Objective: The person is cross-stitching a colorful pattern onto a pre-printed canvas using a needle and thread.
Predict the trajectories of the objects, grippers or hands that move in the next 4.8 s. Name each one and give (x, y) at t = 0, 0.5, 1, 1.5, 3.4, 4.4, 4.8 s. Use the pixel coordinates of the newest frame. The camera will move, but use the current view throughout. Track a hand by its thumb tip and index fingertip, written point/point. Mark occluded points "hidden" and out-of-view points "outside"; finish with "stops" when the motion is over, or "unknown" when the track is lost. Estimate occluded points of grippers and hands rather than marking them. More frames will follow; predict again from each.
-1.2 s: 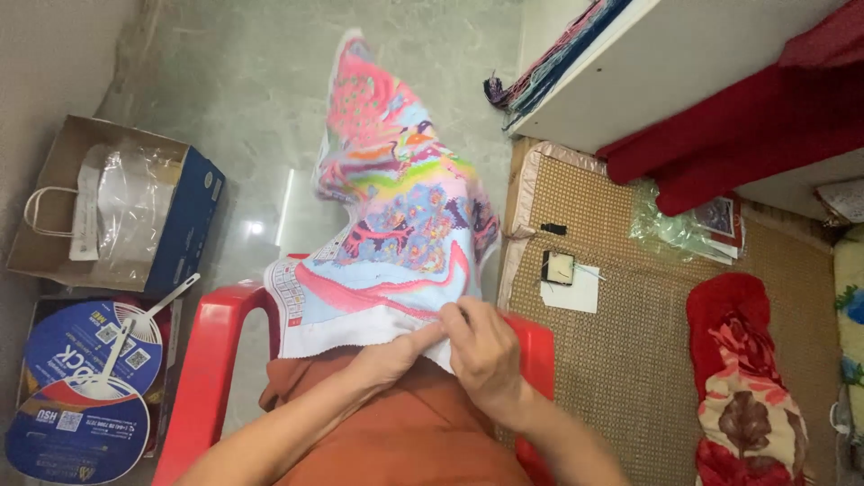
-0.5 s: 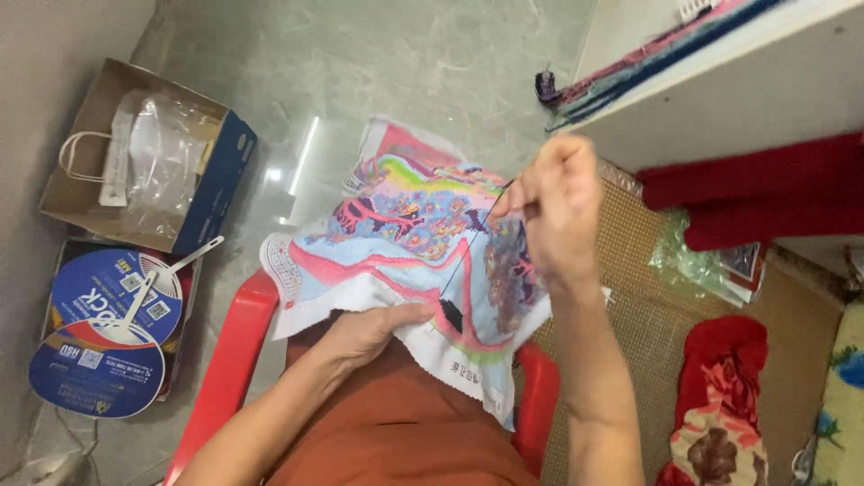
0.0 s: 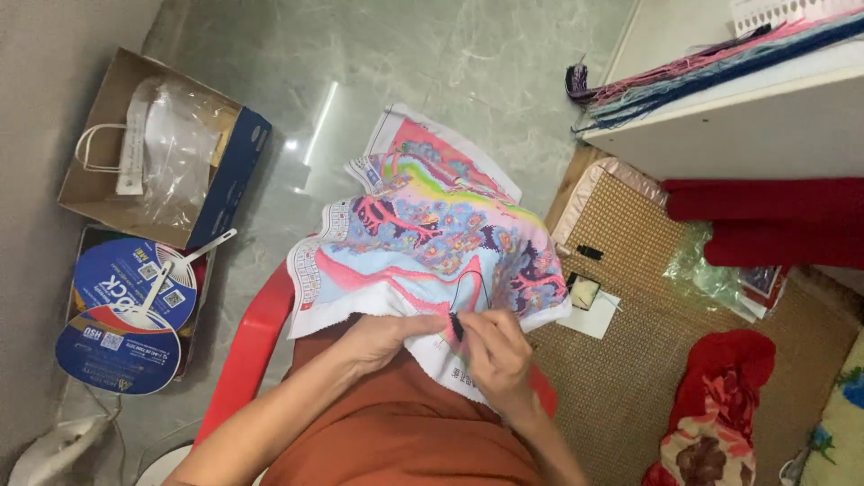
needle with black thread: (455, 311) (449, 316) (454, 317) (458, 321) (467, 329) (484, 312) (476, 325)
left hand: (445, 323)/(448, 314) (443, 325)/(448, 328) (448, 326)/(453, 332) (448, 324)/(456, 331) (458, 339)/(460, 348) (461, 347)/(466, 332) (465, 337)/(476, 343)
right hand: (470, 323)/(461, 313) (464, 323)/(453, 318) (472, 328)/(455, 322) (473, 332)/(462, 327) (471, 344)/(462, 348) (485, 332)/(468, 322) (484, 337)/(478, 326)

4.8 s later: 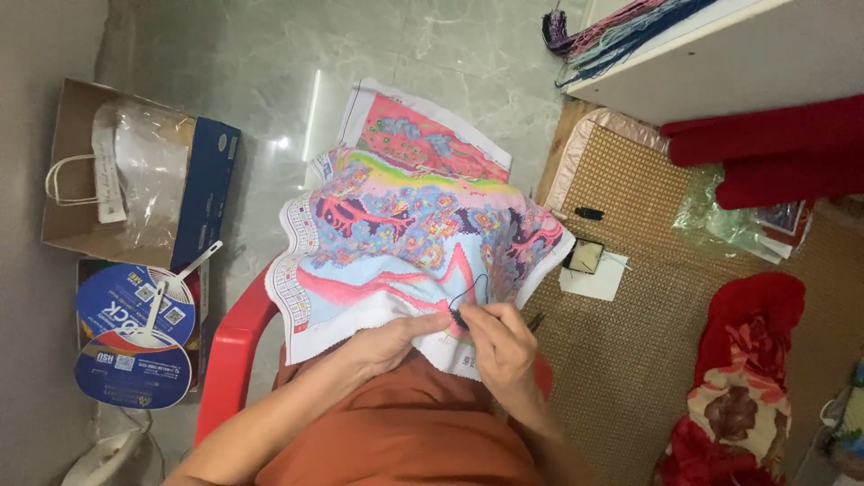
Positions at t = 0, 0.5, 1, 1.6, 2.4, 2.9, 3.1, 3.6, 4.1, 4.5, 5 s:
needle with black thread: (459, 302) (458, 306) (459, 306) (481, 404) (477, 307) stops
left hand: (450, 316)/(465, 320) (451, 316)/(465, 323) (451, 317)/(467, 318) (461, 306)/(475, 305) (468, 301)/(481, 309) (469, 299)/(482, 307) (469, 300)/(482, 308) (470, 302)/(484, 306) (472, 303)/(484, 306) (468, 304)/(481, 304) (460, 296)/(477, 299)
right hand: (469, 315)/(461, 304) (473, 315)/(460, 305) (473, 314)/(461, 307) (491, 448)/(481, 451) (490, 310)/(487, 301) (493, 306)/(487, 297) (494, 305)/(485, 298) (494, 308)/(484, 299) (493, 309)/(483, 300) stops

